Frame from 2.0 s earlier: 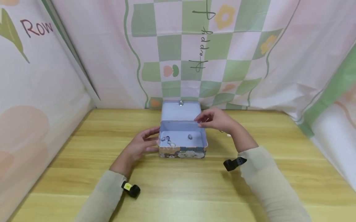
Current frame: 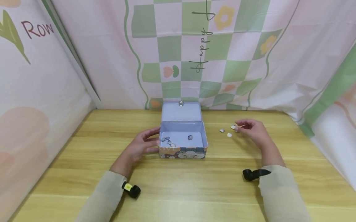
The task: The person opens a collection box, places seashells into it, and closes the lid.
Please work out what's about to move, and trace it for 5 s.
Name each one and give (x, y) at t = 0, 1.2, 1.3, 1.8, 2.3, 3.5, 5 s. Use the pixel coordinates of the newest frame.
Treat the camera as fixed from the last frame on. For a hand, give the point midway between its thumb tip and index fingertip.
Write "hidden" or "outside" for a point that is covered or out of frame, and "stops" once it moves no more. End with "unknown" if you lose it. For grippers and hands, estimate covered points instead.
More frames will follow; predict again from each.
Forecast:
small purple-white seashell: (236, 130) (237, 131) (237, 131) (237, 131) (236, 128) (222, 124) (193, 115)
right hand: (243, 125) (244, 130) (244, 130) (243, 130) (242, 129) (229, 125) (200, 117)

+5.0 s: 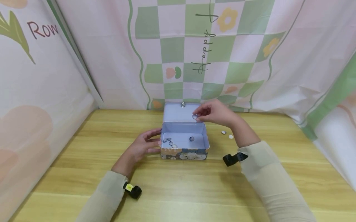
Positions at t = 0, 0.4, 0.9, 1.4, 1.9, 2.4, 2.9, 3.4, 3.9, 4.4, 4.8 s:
small purple-white seashell: (195, 117) (185, 115) (176, 121) (172, 128) (167, 137) stops
right hand: (202, 118) (193, 117) (183, 122) (180, 128) (181, 125) (187, 125) (193, 129) (198, 129) (201, 131) (213, 129) (221, 127)

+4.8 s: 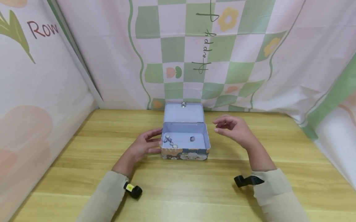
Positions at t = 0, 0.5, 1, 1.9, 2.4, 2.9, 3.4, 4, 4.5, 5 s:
large white seashell: hidden hidden (234, 128) (234, 128) (235, 129) (234, 128) (234, 127) (230, 125) (228, 126) (224, 125)
right hand: (222, 126) (232, 125) (240, 125) (245, 127) (242, 128) (240, 128) (241, 128) (237, 126) (235, 127) (230, 126)

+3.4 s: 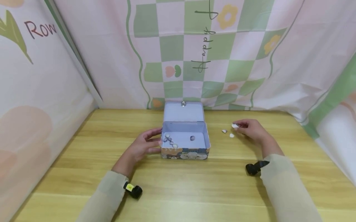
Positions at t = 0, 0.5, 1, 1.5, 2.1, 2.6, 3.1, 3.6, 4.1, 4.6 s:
large white seashell: (235, 126) (231, 124) (228, 125) (224, 124) (215, 122) (209, 119) (202, 116) (193, 116) (183, 118) (177, 118)
right hand: (241, 127) (238, 125) (235, 126) (230, 125) (222, 123) (215, 120) (208, 117) (200, 118) (190, 119) (184, 119)

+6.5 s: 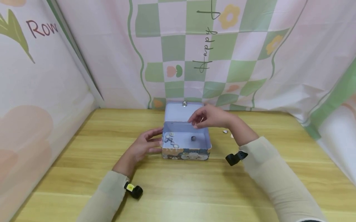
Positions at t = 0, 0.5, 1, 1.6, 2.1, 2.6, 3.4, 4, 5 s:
right hand: (199, 125) (203, 127) (209, 126) (220, 124) (227, 123) (231, 126) (233, 131) stops

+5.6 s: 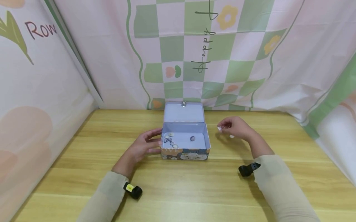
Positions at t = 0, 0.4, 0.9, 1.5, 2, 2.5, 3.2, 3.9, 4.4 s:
small white dark-edged seashell: (219, 128) (216, 125) (210, 123) (198, 123) (191, 122) (184, 124) (179, 144) stops
right hand: (227, 129) (223, 126) (217, 123) (205, 123) (197, 123) (191, 125) (185, 125) (194, 125) (201, 127)

